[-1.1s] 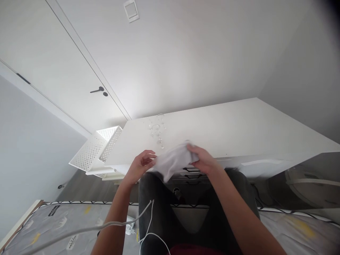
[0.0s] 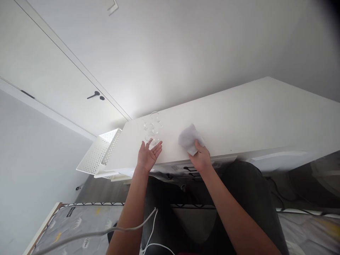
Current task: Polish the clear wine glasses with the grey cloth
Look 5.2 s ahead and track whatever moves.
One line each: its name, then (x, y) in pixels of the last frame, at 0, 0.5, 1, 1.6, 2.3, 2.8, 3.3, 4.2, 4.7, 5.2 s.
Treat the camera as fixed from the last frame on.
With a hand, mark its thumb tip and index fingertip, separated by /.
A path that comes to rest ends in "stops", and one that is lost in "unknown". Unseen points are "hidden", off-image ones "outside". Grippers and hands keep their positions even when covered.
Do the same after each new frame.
grey cloth: (190, 139) (196, 139) (197, 143) (196, 141) (196, 141) (207, 139) (195, 144) (195, 142) (200, 149) (192, 135)
clear wine glass: (152, 145) (174, 139) (182, 136) (184, 139) (184, 138) (193, 132) (185, 150) (188, 144) (200, 152) (188, 137)
left hand: (145, 140)/(153, 139) (176, 136)/(174, 130) (191, 138)/(188, 133) (193, 137)/(188, 133) (192, 140)/(187, 133) (178, 147)/(175, 139) (175, 157)/(172, 163) (187, 149)/(185, 160) (195, 155)/(191, 166) (189, 144)/(188, 154)
right hand: (196, 139)/(193, 133) (198, 142)/(197, 137) (193, 145)/(197, 134) (193, 149)/(198, 131) (195, 147)/(195, 130) (208, 136)/(208, 131) (198, 141)/(197, 135) (209, 142)/(204, 142) (214, 140)/(195, 145) (203, 121)/(192, 129)

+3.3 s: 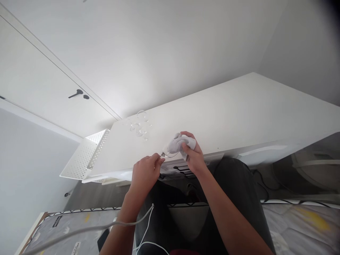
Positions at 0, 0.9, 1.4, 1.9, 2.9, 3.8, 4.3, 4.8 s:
grey cloth: (181, 145) (181, 143) (186, 149) (178, 135) hidden (175, 138) (179, 139) (175, 137)
clear wine glass: (171, 151) (173, 145) (185, 153) (173, 138) (168, 127) (173, 140) (176, 142) (173, 144)
left hand: (162, 159)/(158, 165) (172, 151)/(171, 162) (180, 157)/(176, 168) (174, 145)/(174, 155) (167, 135)/(169, 145) (176, 152)/(172, 157) (177, 147)/(173, 154) (176, 151)/(175, 156)
right hand: (184, 142)/(183, 135) (194, 142)/(190, 143) (199, 140)/(182, 145) (188, 121)/(178, 129) unknown

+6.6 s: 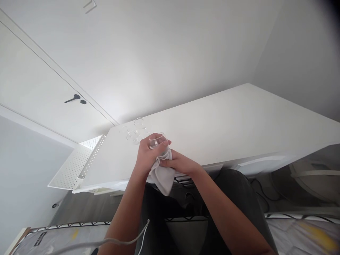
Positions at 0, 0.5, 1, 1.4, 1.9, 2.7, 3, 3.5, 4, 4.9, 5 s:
grey cloth: (163, 174) (167, 173) (165, 168) (173, 164) (185, 135) (177, 153) (177, 151) (183, 137) (169, 139) (164, 146) (166, 148)
clear wine glass: (158, 144) (158, 147) (157, 145) (159, 147) (151, 140) (159, 154) (159, 144) (168, 150) (168, 142) (158, 143) (160, 142)
left hand: (168, 141)/(166, 143) (166, 141)/(165, 143) (163, 137)/(164, 141) (155, 137)/(164, 140) (148, 140)/(148, 139) (158, 147)/(156, 150) (153, 141)/(155, 141) (172, 152)/(170, 151) (174, 150)/(174, 157) (163, 149)/(157, 147) unknown
right hand: (158, 161)/(158, 164) (162, 164)/(161, 164) (158, 157)/(155, 149) (164, 156)/(161, 160) (184, 135)/(182, 129) (174, 138)/(172, 146) (179, 138)/(175, 144) (195, 128)/(182, 130) (170, 143)/(170, 130) (168, 140)/(160, 141) (169, 141)/(161, 144)

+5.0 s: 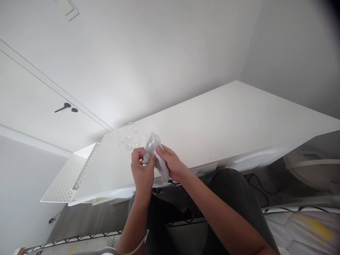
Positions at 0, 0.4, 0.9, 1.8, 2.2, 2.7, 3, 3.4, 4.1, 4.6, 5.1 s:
grey cloth: (156, 154) (159, 171) (152, 158) (161, 148) (172, 148) (170, 157) (171, 156) (189, 141) (199, 134) (199, 135) (171, 149)
clear wine glass: (149, 148) (147, 153) (146, 156) (140, 145) (150, 145) (159, 141) (164, 138) (193, 123) (201, 117) stops
right hand: (158, 146)/(151, 149) (153, 154)/(151, 161) (152, 165)/(152, 160) (159, 148)/(160, 149) (170, 148)/(175, 152) (178, 158)/(165, 150) (177, 157)/(170, 151) (194, 144)/(191, 137) (199, 136)/(200, 130) (193, 137)/(195, 131) (175, 136)/(174, 137)

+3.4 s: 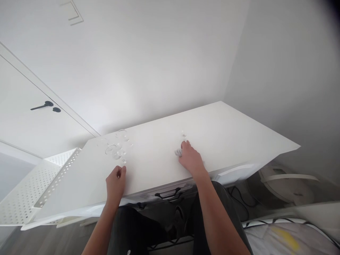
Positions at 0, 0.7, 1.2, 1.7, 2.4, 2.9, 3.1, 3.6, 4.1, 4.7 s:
grey cloth: (179, 152) (189, 146) (189, 147) (162, 159) (168, 146) (172, 154) (168, 152) (143, 158) (146, 166) (148, 164)
clear wine glass: (184, 135) (192, 130) stops
clear wine glass: (117, 154) (117, 154) (117, 154) (117, 154) (117, 154) (114, 153) (112, 156) (124, 161) (133, 161) (132, 164)
left hand: (124, 167)/(120, 177) (122, 168)/(118, 177) (116, 168)/(118, 174) (114, 167)/(114, 165) (103, 160)/(111, 156) (105, 159)/(116, 153) (108, 159)/(116, 154) (132, 161)/(131, 154) (142, 170)/(144, 161) (144, 169)/(143, 154)
right hand: (184, 155)/(181, 149) (189, 148)/(190, 142) (184, 149)/(186, 142) (167, 147)/(166, 148) (181, 140)/(180, 137) (183, 141)/(180, 138) (176, 146)/(175, 140) (141, 168)/(143, 158) (152, 158)/(145, 147) (153, 158)/(148, 147)

